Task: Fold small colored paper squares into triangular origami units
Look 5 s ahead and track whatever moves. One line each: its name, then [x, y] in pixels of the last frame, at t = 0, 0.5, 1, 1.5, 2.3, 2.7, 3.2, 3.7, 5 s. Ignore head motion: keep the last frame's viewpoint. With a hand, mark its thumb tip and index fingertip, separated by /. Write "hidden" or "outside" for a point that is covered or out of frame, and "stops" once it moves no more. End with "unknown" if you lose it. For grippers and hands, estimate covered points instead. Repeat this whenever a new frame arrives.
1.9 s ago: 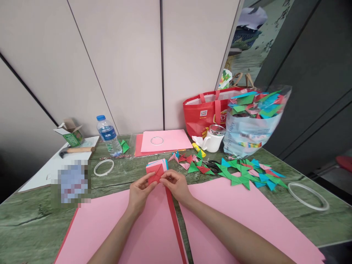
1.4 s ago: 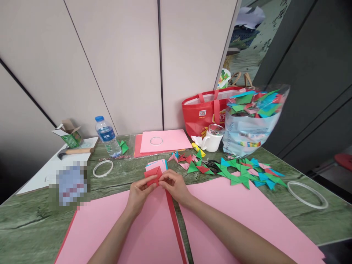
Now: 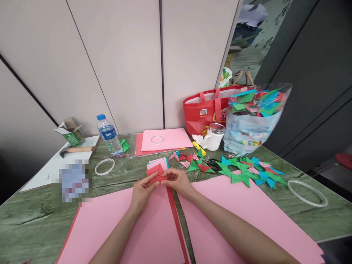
red origami paper: [156, 174] [155, 174] [155, 174] [159, 184] [159, 180] [158, 177] [158, 173] stops
left hand: [160, 182]/[157, 173] [159, 183]/[156, 174] [160, 182]/[157, 172] [157, 180]/[157, 179] [159, 183]/[162, 185] [154, 177]/[155, 178] [156, 182]/[159, 176] [158, 183]/[159, 177] [159, 181]/[158, 181]

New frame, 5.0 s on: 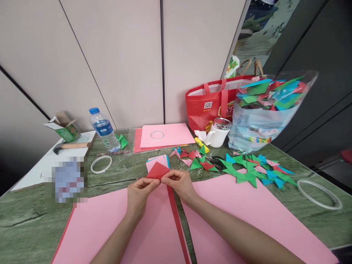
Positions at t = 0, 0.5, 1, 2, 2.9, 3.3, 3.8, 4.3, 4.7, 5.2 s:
red origami paper: [158, 172] [157, 169] [158, 169] [157, 175] [156, 175] [158, 176] [161, 178] [161, 180] [160, 180] [157, 182]

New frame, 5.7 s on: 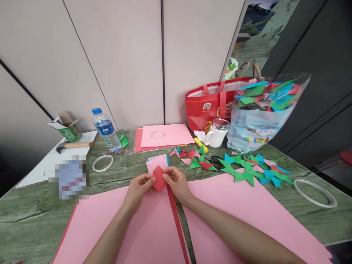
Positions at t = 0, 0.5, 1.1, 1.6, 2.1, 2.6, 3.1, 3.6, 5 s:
right hand: [164, 175]/[165, 172] [159, 182]/[156, 173] [161, 180]/[158, 175] [160, 180]/[161, 175] [163, 175]/[163, 179] [162, 178]/[163, 177] [162, 177]/[160, 173] [160, 182]/[157, 175] [163, 174]/[162, 177]

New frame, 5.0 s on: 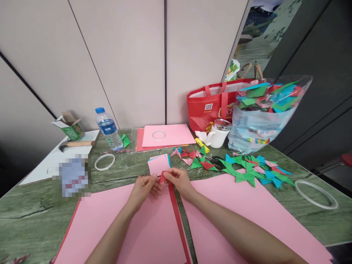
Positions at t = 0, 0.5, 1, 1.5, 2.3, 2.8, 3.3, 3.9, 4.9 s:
red origami paper: [162, 177] [162, 178] [163, 177] [162, 174] [160, 178] [158, 176] [185, 155] stops
left hand: [159, 175]/[162, 186] [165, 181]/[164, 186] [163, 183]/[161, 190] [163, 180]/[162, 179] [164, 181]/[162, 186] [160, 178]/[159, 183] [152, 180]/[156, 170] [152, 174]/[156, 172] [157, 176]/[154, 176]
right hand: [165, 173]/[164, 176] [164, 175]/[162, 176] [161, 180]/[163, 182] [164, 176]/[164, 177] [164, 178]/[165, 180] [163, 178]/[162, 178] [178, 161]/[177, 162] [167, 176]/[165, 168] [164, 177]/[163, 175]

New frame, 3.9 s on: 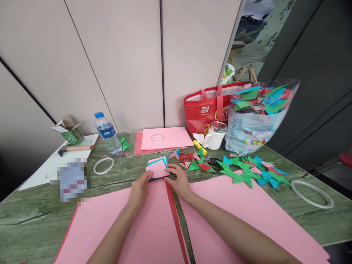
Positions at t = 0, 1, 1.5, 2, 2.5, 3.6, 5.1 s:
small pink paper square: [158, 170] [157, 174] [157, 175] [157, 177] [157, 177] [157, 178] [157, 182]
left hand: [150, 177]/[154, 175] [156, 178]/[153, 179] [154, 176]/[151, 168] [153, 177]/[152, 173] [153, 177]/[153, 174] [154, 177]/[152, 174] [159, 184]/[158, 172]
right hand: [166, 178]/[164, 170] [162, 179]/[161, 177] [162, 179]/[160, 170] [162, 179]/[160, 171] [162, 178]/[160, 172] [162, 179]/[161, 173] [161, 180]/[159, 182]

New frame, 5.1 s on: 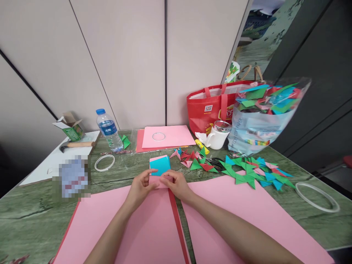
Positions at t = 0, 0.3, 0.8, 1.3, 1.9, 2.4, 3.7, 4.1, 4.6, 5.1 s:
small pink paper square: [158, 181] [158, 181] [162, 179] [162, 180] [159, 179] [157, 178] [155, 173] [157, 179] [157, 177] [155, 179]
left hand: [161, 182]/[160, 171] [160, 184]/[161, 173] [159, 182]/[162, 178] [160, 184]/[161, 178] [159, 184]/[158, 176] [157, 184]/[157, 174] [155, 176]/[151, 172] [156, 179]/[152, 178] [160, 183]/[151, 161] [156, 179]/[151, 161]
right hand: [162, 179]/[160, 180] [162, 178]/[160, 179] [163, 178]/[167, 174] [160, 189]/[161, 178] [162, 186]/[162, 178] [160, 186]/[160, 172] [161, 179]/[162, 173] [168, 169]/[164, 172] [160, 181]/[162, 178] [160, 180]/[162, 171]

